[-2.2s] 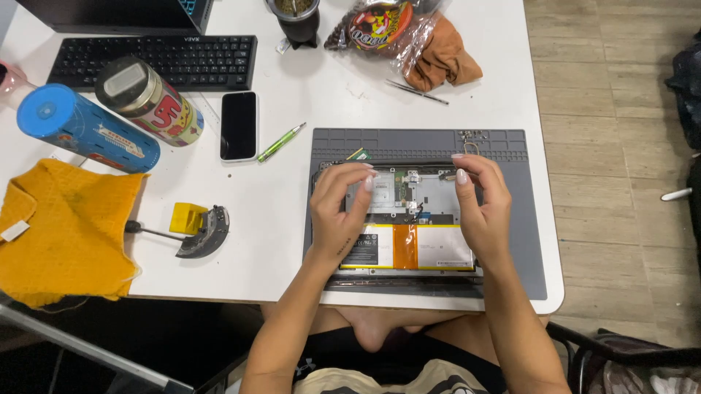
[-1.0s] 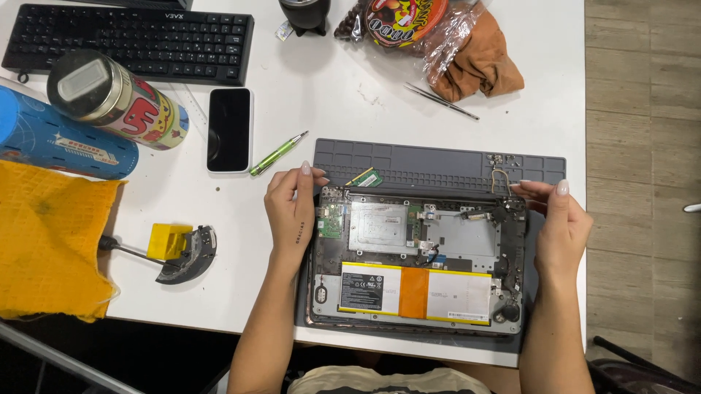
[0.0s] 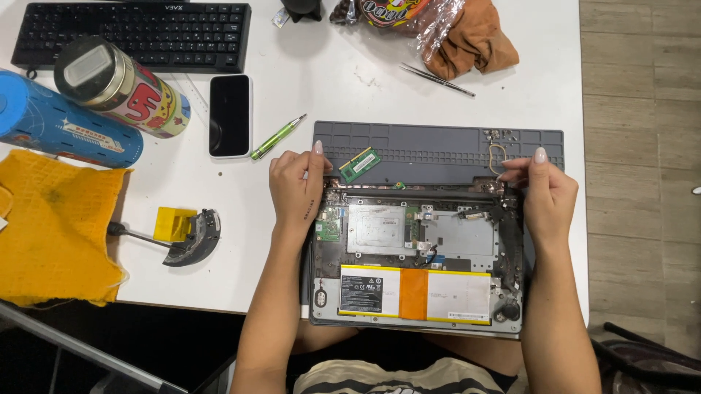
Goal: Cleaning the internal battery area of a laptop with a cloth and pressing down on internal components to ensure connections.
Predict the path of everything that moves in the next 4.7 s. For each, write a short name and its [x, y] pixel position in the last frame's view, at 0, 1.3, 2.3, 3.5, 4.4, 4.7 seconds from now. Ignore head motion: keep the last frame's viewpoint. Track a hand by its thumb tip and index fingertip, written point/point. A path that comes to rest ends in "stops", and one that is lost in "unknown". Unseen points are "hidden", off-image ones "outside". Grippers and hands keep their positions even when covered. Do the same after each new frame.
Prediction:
right hand: [541, 152]/[506, 165] [522, 153]/[496, 165] [532, 158]/[494, 162] [515, 159]/[490, 164] [490, 174]/[486, 172] [485, 178]/[483, 171]

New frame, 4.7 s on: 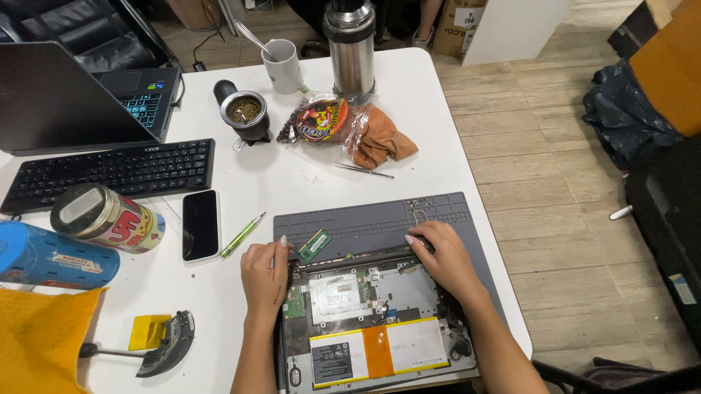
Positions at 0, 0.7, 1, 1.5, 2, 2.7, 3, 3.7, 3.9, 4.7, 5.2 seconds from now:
left hand: [282, 238]/[292, 250] [287, 241]/[295, 251] [286, 241]/[294, 252] [289, 242]/[297, 253] [289, 242]/[297, 254] [293, 243]/[299, 256] [291, 243]/[299, 256] [294, 289]/[289, 273] [226, 351]/[214, 296] [298, 351]/[312, 282] [273, 335]/[316, 284]
right hand: [409, 238]/[408, 233] [410, 239]/[408, 235] [411, 239]/[407, 235] [411, 239]/[407, 236] [410, 241]/[407, 237] [408, 242]/[406, 238] [408, 244]/[405, 239] [438, 300]/[444, 271] [486, 296]/[490, 265] [369, 329]/[360, 281] [453, 292]/[403, 266]

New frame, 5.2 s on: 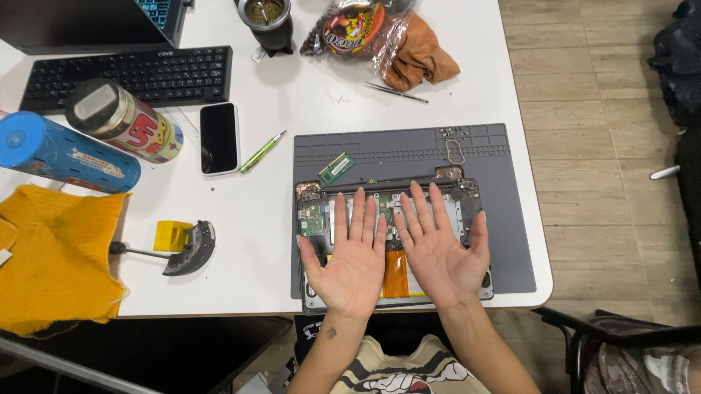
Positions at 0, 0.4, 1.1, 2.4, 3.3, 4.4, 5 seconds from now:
orange-brown cleaning cloth: [419, 57] [419, 57] [419, 57] [419, 57] [434, 29] [608, 206] [513, 226]
left hand: [295, 238]/[340, 196] [294, 245]/[334, 198] [361, 261]/[367, 255] [267, 256]/[267, 248] [260, 253]/[260, 246] [284, 267]/[287, 262] [309, 275]/[312, 268]
right hand: [486, 213]/[433, 186] [488, 215]/[441, 185] [442, 242]/[430, 227] [490, 160]/[486, 156] [435, 46]/[439, 21] [641, 216]/[649, 198] [515, 241]/[519, 192]

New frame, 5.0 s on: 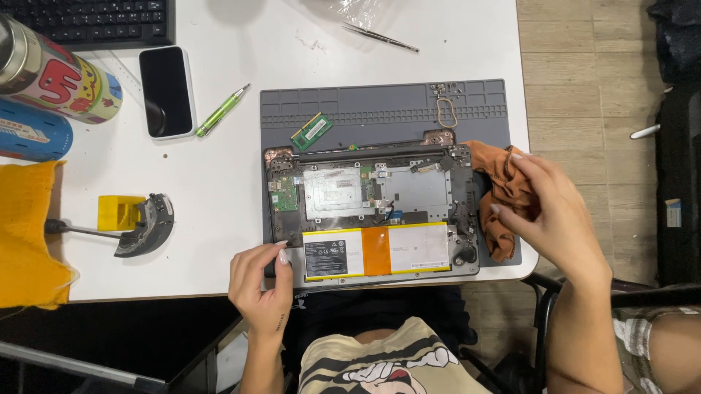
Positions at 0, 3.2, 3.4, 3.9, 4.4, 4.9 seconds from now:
orange-brown cleaning cloth: [505, 195] [517, 336] [530, 353] [421, 304] [401, 284] [406, 283]
left hand: [280, 253]/[284, 245] [511, 372]/[509, 308] [516, 355]/[516, 324] [387, 315]/[387, 321] [387, 301]/[387, 305] [407, 327]/[389, 310]
right hand: [505, 210]/[515, 157] [611, 145]/[598, 167] [507, 137]/[501, 153] [503, 285]/[500, 298] [446, 260]/[447, 245] [448, 259]/[444, 240]

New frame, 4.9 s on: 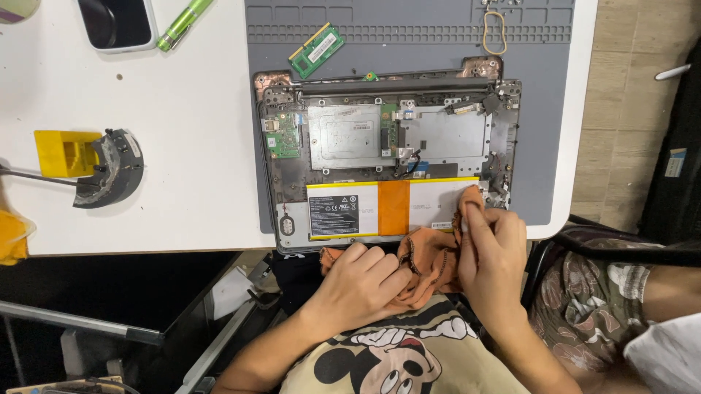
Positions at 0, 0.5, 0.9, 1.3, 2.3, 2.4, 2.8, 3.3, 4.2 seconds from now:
left hand: [419, 298]/[398, 277] [434, 300]/[397, 282] [426, 283]/[398, 284] [430, 286]/[402, 281] [424, 275]/[401, 275] [422, 273]/[401, 274] [420, 275]/[405, 269] stops
right hand: [470, 223]/[468, 202] [471, 225]/[467, 200] [481, 222]/[471, 196] [486, 231]/[473, 204] [490, 228]/[478, 198] [484, 224]/[474, 192] [483, 223]/[471, 197] [487, 219]/[474, 196] [465, 219]/[468, 192]

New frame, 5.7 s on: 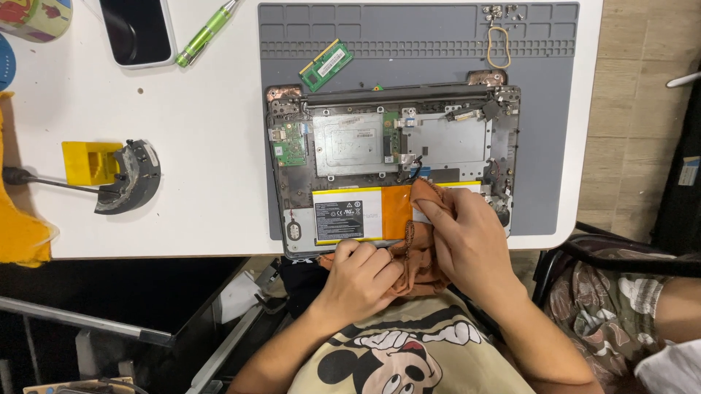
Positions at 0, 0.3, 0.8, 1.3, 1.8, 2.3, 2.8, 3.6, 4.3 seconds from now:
orange-brown cleaning cloth: [416, 254] [417, 258] [443, 266] [429, 261] [429, 265] [403, 263] [406, 266] [401, 269] [397, 277]
left hand: [403, 270]/[391, 274] [401, 269]/[390, 274] [412, 284]/[405, 282] [407, 275]/[407, 279] [402, 280]/[399, 284] [403, 291]/[378, 296] [396, 290]/[375, 296] [401, 289]/[379, 294] [400, 304]/[375, 305]
right hand: [443, 216]/[421, 196] [438, 231]/[415, 215] [503, 258]/[493, 234] [459, 258]/[454, 232] [467, 259]/[465, 231] [431, 259]/[422, 229] [445, 254]/[436, 221] [429, 261]/[413, 228] [427, 228]/[398, 198]

